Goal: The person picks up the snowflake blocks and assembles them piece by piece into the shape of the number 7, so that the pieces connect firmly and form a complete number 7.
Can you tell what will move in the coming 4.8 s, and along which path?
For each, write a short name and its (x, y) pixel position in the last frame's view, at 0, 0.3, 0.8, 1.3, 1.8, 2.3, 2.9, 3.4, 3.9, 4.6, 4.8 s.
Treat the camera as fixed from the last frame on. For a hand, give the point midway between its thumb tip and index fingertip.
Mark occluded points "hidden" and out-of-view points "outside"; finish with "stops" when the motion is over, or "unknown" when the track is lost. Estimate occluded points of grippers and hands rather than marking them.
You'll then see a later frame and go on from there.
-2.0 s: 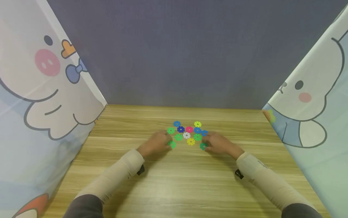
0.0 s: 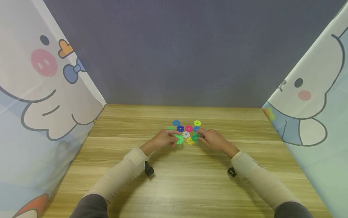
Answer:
dark green snowflake block: (195, 137) (192, 137) (189, 137) (188, 137) (188, 137) (186, 137) stops
right hand: (198, 139) (193, 139) (191, 139) (190, 140) (189, 141) (188, 140) (193, 136) (202, 132) (205, 132) stops

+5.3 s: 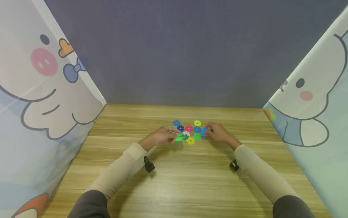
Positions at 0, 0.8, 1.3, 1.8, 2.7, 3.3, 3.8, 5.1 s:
blue snowflake block: (204, 132) (197, 136) (193, 137) (193, 137) (192, 137) stops
right hand: (205, 132) (198, 137) (194, 137) (193, 137) (192, 137) (192, 136) (198, 125) (199, 122)

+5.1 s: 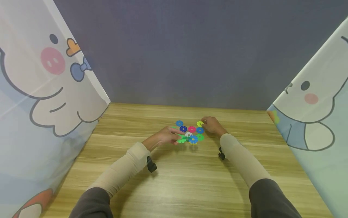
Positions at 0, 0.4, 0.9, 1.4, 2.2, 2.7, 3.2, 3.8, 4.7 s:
lemon yellow snowflake block: (200, 124) (201, 123) (204, 122) (202, 125) (200, 132) (200, 135) (199, 135) stops
right hand: (202, 123) (204, 124) (205, 123) (204, 127) (202, 135) (200, 137) (199, 138) (198, 138) (197, 140)

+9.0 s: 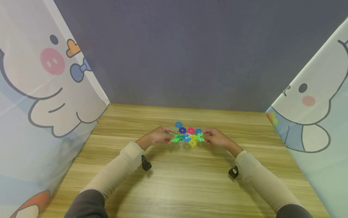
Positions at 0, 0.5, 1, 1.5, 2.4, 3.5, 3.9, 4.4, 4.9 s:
light green snowflake block: (176, 139) (176, 139) (177, 139) (177, 138) (177, 140) (173, 152) (174, 156) stops
dark green snowflake block: (181, 137) (182, 137) (182, 137) (183, 137) (182, 138) (177, 148) (178, 150) (177, 151) (175, 151)
blue snowflake block: (186, 138) (187, 138) (188, 138) (188, 138) (188, 138) (183, 144) (183, 146) (181, 146) (178, 145)
lemon yellow snowflake block: (193, 138) (194, 138) (194, 138) (194, 137) (193, 137) (187, 140) (186, 140) (183, 139) (180, 139)
light green snowflake block: (200, 137) (200, 138) (199, 138) (199, 137) (198, 137) (190, 138) (190, 138) (187, 136) (182, 136)
left hand: (176, 137) (176, 137) (177, 137) (177, 136) (177, 138) (186, 137) (187, 138) (183, 139) (179, 138)
right hand: (202, 138) (201, 138) (201, 138) (201, 138) (200, 138) (192, 138) (190, 137) (190, 135) (193, 142)

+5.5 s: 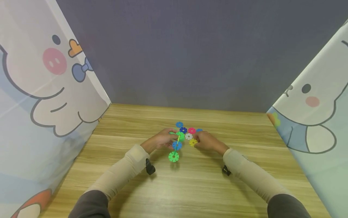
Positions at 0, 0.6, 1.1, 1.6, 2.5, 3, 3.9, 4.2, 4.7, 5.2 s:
golden yellow snowflake block: (193, 142) (193, 136) (190, 135) (189, 135) stops
right hand: (197, 147) (196, 140) (192, 140) (190, 140) (188, 140) (194, 134) (202, 134) (201, 133) (202, 132) (198, 134)

